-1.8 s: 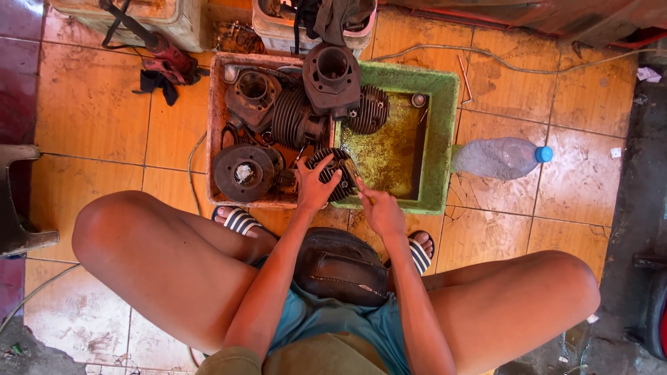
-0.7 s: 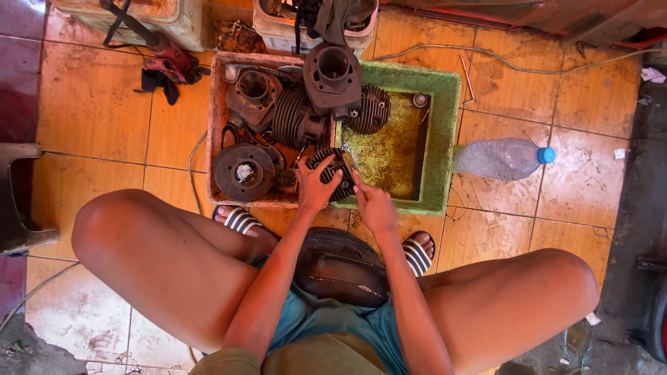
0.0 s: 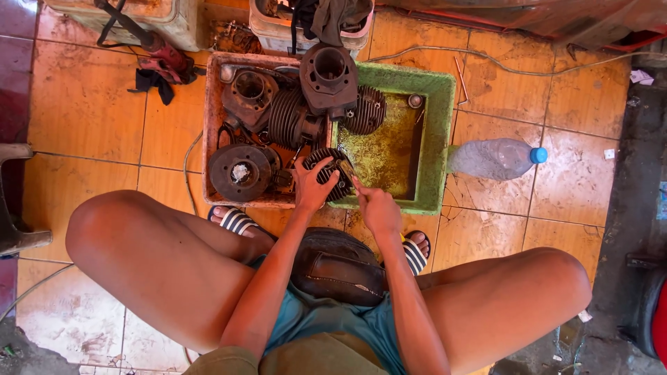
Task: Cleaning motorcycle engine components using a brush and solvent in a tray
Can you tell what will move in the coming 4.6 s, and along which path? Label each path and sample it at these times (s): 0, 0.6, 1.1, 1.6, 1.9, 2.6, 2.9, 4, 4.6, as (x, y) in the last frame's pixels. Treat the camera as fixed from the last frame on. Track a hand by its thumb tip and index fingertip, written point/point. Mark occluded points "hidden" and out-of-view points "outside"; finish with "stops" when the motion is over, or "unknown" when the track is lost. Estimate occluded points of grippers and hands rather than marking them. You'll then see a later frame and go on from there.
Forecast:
right hand: (358, 198)/(353, 189) (356, 195)/(352, 182) (363, 202)/(359, 196) (359, 200)/(357, 195) (358, 200)/(352, 187) (352, 189)/(347, 176) (358, 193)/(352, 183) (359, 201)/(357, 194) (361, 206)/(357, 200)

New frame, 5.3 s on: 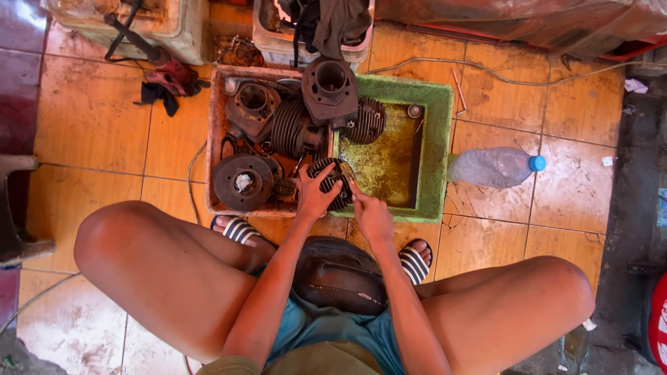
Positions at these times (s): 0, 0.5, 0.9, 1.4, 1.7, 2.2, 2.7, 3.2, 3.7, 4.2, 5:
small wooden-handled brush: (349, 176) (353, 184) (354, 184) (357, 175) (360, 184) (350, 175) (352, 183) (354, 188) (349, 177) (351, 180) (351, 183)
left hand: (339, 181)/(332, 162) (338, 180)/(326, 157) (340, 182)/(308, 153) (339, 181)/(311, 161) (339, 181)/(311, 161) (339, 181)/(313, 161) stops
right hand: (355, 200)/(349, 186) (357, 205)/(352, 193) (356, 204)/(353, 195) (364, 197)/(361, 175) (367, 203)/(361, 187) (358, 198)/(353, 188) (360, 207)/(353, 192) (364, 210)/(357, 203) (355, 202)/(349, 189) (357, 206)/(350, 191) (359, 208)/(352, 193)

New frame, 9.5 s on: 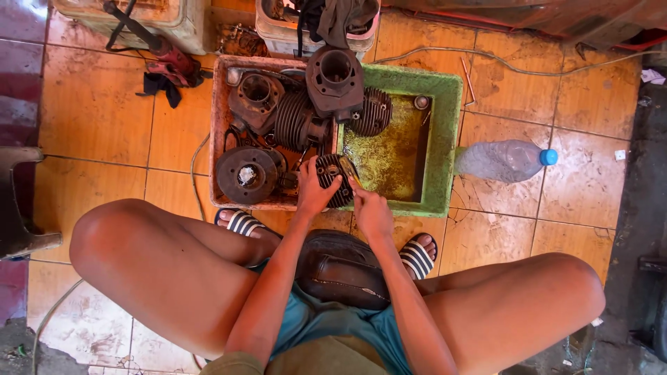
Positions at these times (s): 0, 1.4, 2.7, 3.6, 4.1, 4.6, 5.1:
small wooden-handled brush: (349, 172) (352, 180) (352, 172) (357, 186) (357, 185) (355, 175) (352, 173)
right hand: (355, 198)/(349, 187) (360, 207)/(354, 198) (355, 188)/(353, 177) (361, 209)/(358, 200) (366, 209)/(361, 200) (358, 195)/(355, 187) (359, 197)/(353, 185)

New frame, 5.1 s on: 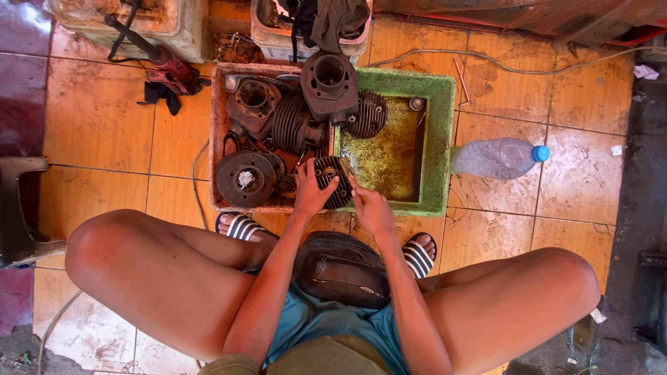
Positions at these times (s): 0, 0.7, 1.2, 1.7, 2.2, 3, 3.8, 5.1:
right hand: (355, 195)/(349, 184) (363, 203)/(355, 193) (355, 194)/(348, 182) (356, 204)/(346, 189) (362, 204)/(354, 194) (360, 206)/(354, 197) (359, 205)/(352, 196) (352, 192)/(348, 183)

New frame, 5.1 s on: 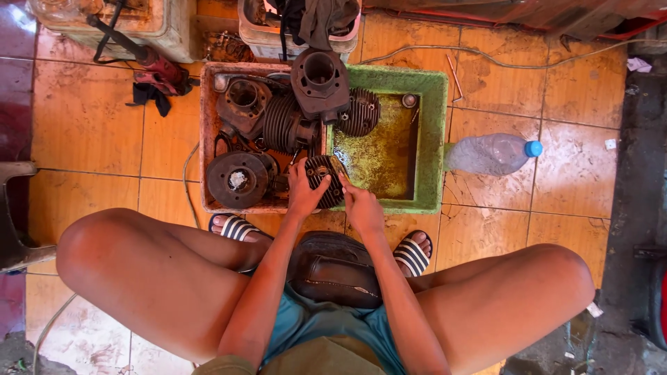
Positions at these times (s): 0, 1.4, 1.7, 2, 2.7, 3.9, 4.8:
small wooden-handled brush: (338, 170) (345, 182) (343, 173) stops

